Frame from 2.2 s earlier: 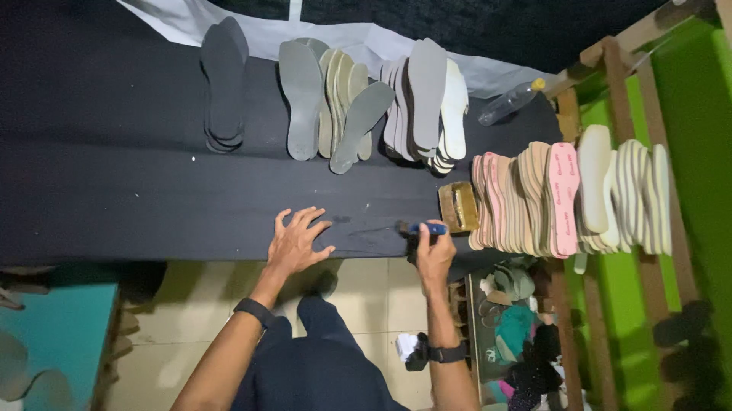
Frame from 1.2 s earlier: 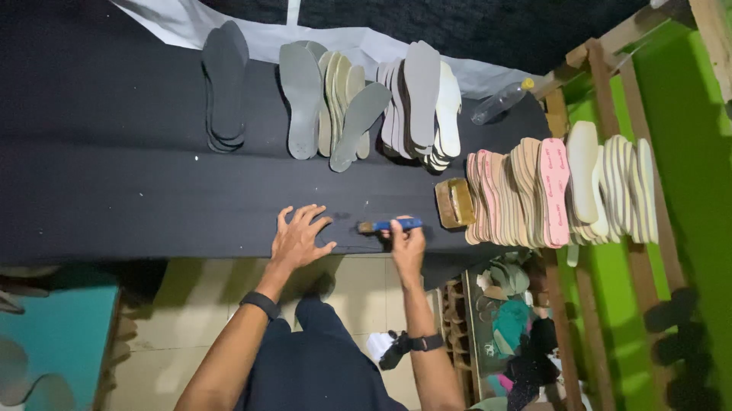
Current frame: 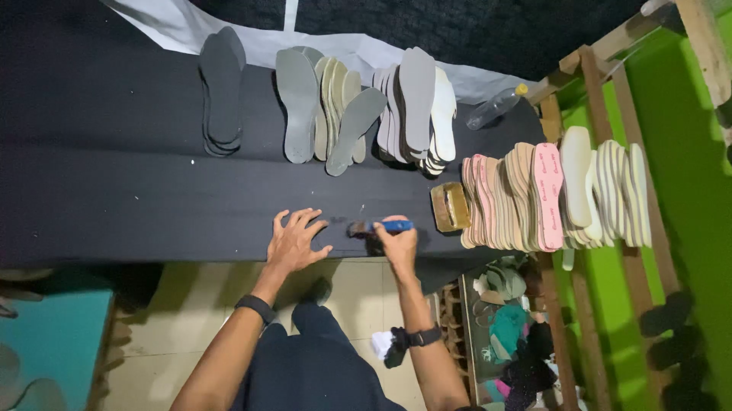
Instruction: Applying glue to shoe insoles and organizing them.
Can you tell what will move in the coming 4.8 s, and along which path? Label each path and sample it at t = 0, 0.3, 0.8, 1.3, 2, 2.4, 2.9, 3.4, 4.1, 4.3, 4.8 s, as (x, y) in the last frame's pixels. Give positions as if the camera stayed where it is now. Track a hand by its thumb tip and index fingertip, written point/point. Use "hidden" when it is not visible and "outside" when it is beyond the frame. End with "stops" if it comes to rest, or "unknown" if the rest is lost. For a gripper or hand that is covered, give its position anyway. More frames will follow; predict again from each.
blue-handled glue brush: (381, 227) (393, 221) (387, 225) (402, 223) (416, 224) (430, 228) (433, 231) (406, 228) (423, 234) (401, 234) (427, 236)
right hand: (376, 224)/(384, 224) (387, 219)/(399, 218) (382, 222)/(396, 218) (401, 221)/(412, 219) (413, 221)/(425, 220) (424, 223)/(436, 224) (428, 227)/(438, 228) (401, 225)/(412, 225) (416, 231)/(425, 230) (396, 230)/(407, 229) (422, 232)/(431, 233)

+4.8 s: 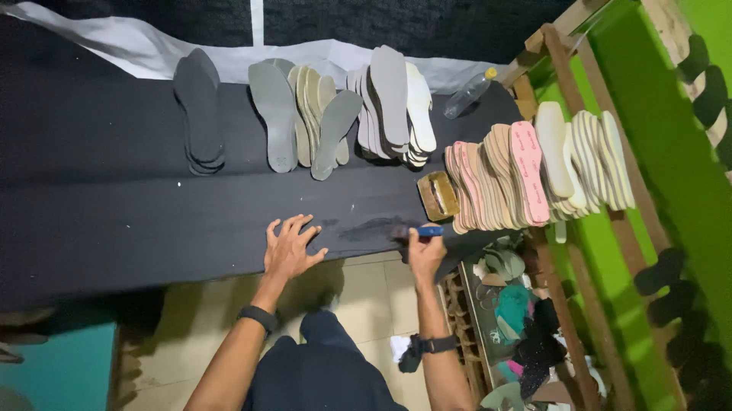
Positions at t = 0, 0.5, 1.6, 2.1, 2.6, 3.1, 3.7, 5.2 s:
blue-handled glue brush: (419, 232) (418, 233) (428, 243) (414, 241) (412, 239) (428, 226) (418, 229) (410, 218)
left hand: (324, 254)/(318, 231) (326, 252)/(320, 229) (335, 252)/(327, 230) stops
right hand: (413, 228)/(422, 228) (411, 230)/(421, 231) (417, 242)/(426, 240) (406, 241)/(416, 236) (411, 238)/(420, 234) (426, 222)/(434, 220) (416, 231)/(421, 225) (407, 219)/(411, 212)

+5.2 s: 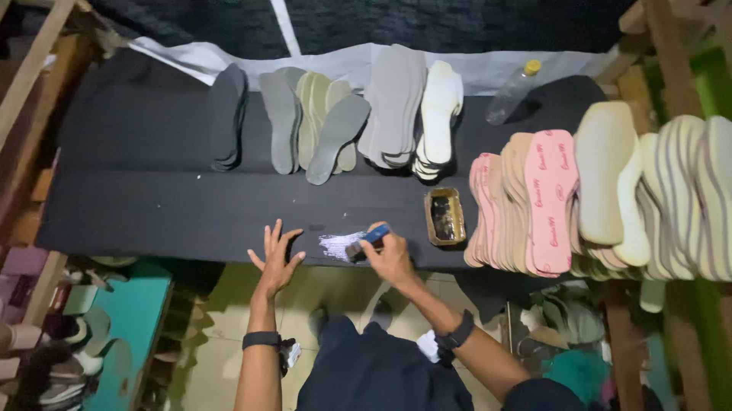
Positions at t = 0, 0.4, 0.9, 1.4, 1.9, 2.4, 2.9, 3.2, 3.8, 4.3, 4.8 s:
blue-handled glue brush: (368, 239) (385, 243) (358, 251) (398, 242) (418, 235) (405, 232) (390, 233) (426, 242) (456, 209) (448, 209) (445, 218)
left hand: (305, 257)/(300, 235) (304, 256)/(300, 234) (304, 255)/(299, 235) (304, 256)/(300, 235) (305, 255)/(300, 234) (304, 255)/(300, 234) (304, 254)/(299, 233) (303, 255)/(298, 234) (301, 254)/(295, 233) (301, 254)/(296, 233) (295, 254)/(281, 224)
right hand: (364, 240)/(372, 233) (378, 245)/(387, 239) (354, 251)/(362, 246) (390, 242)/(400, 237) (410, 234)/(420, 228) (397, 231)/(408, 225) (385, 233)/(394, 228) (418, 241)/(429, 236) (450, 210)/(459, 206) (447, 208)/(456, 203) (435, 216)/(449, 217)

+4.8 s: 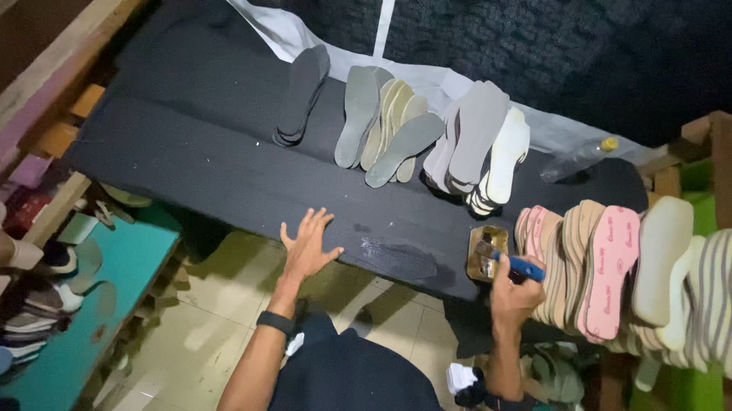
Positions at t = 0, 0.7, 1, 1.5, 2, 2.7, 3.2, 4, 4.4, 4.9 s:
blue-handled glue brush: (511, 261) (355, 240) (382, 248) (383, 255) (373, 248) (377, 258) (368, 254) (370, 259) (361, 252) (362, 258)
left hand: (340, 253)/(332, 220) (323, 251)/(307, 212) (321, 248)/(306, 210) (322, 252)/(308, 213) stops
right hand: (502, 256)/(515, 261) (351, 237)/(363, 237) (375, 242)/(385, 245) (377, 248)/(387, 253) (367, 243)/(380, 245) (373, 252)/(383, 255) (362, 250)/(374, 252) (369, 255)/(378, 259) (356, 248)/(368, 251) (357, 254)/(369, 256)

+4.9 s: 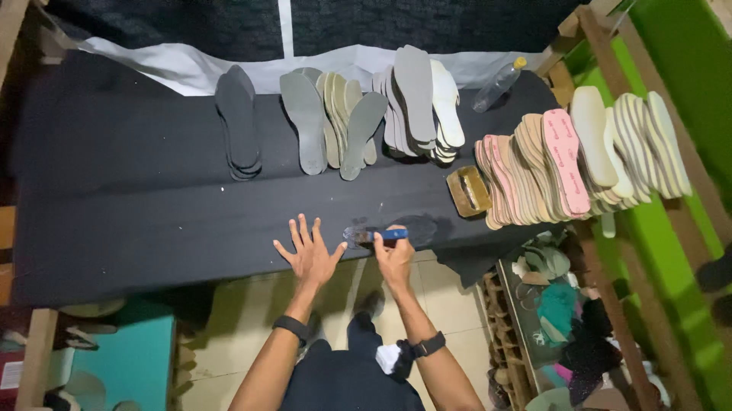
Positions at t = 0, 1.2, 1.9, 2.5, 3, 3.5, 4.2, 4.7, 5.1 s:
blue-handled glue brush: (382, 235) (385, 243) (397, 240) (385, 241) (384, 239) (460, 234) (495, 217) (479, 187) (497, 180)
left hand: (345, 245)/(315, 219) (362, 236)/(323, 214) (361, 237)/(327, 217) (358, 237)/(327, 216) (359, 241)/(329, 217) (359, 237)/(329, 215) (358, 238)/(326, 214) (395, 239)/(377, 216) (407, 254)/(404, 218)
right hand: (377, 234)/(386, 231) (381, 241)/(391, 238) (393, 240)/(401, 238) (381, 239)/(390, 236) (379, 237)/(388, 235) (454, 231)/(464, 230) (493, 207)/(503, 209) (487, 183)/(493, 182) (510, 192)/(535, 177)

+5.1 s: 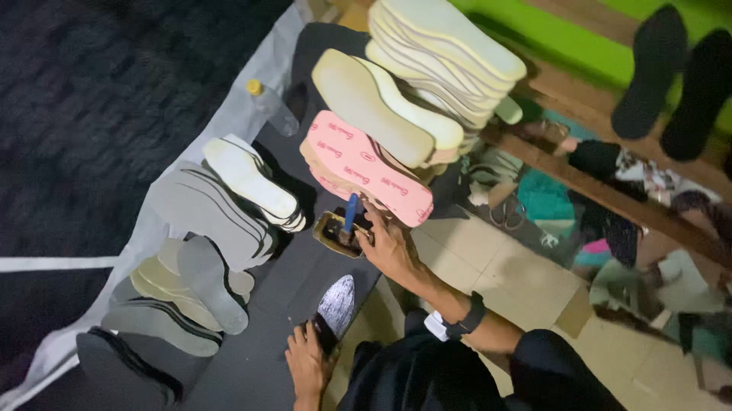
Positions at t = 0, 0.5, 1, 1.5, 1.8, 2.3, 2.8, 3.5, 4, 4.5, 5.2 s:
blue-handled glue brush: (349, 218) (332, 213) stops
black pointed insole: (333, 314) (329, 326) (384, 359) (532, 308) (572, 240) (571, 101) (557, 58) (570, 44) (581, 34) (574, 36) hidden
left hand: (339, 346)/(309, 320) (329, 363)/(297, 320) (388, 392)/(370, 335) (508, 320)/(523, 283) (553, 251)/(554, 216) (560, 112)/(557, 71) (557, 41)/(547, 1) (573, 23)/outside (586, 14)/outside (564, 15)/(561, 0) (527, 272)/(517, 246)
right hand: (360, 233)/(368, 198) (383, 325)/(393, 312) (416, 365)/(422, 343) (558, 310)/(567, 287) (588, 286)/(595, 256) (558, 187)/(561, 164) (551, 123)/(571, 94) (603, 104)/(630, 78) (596, 104)/(609, 91) (584, 118)/(597, 96) (587, 206)/(585, 199)

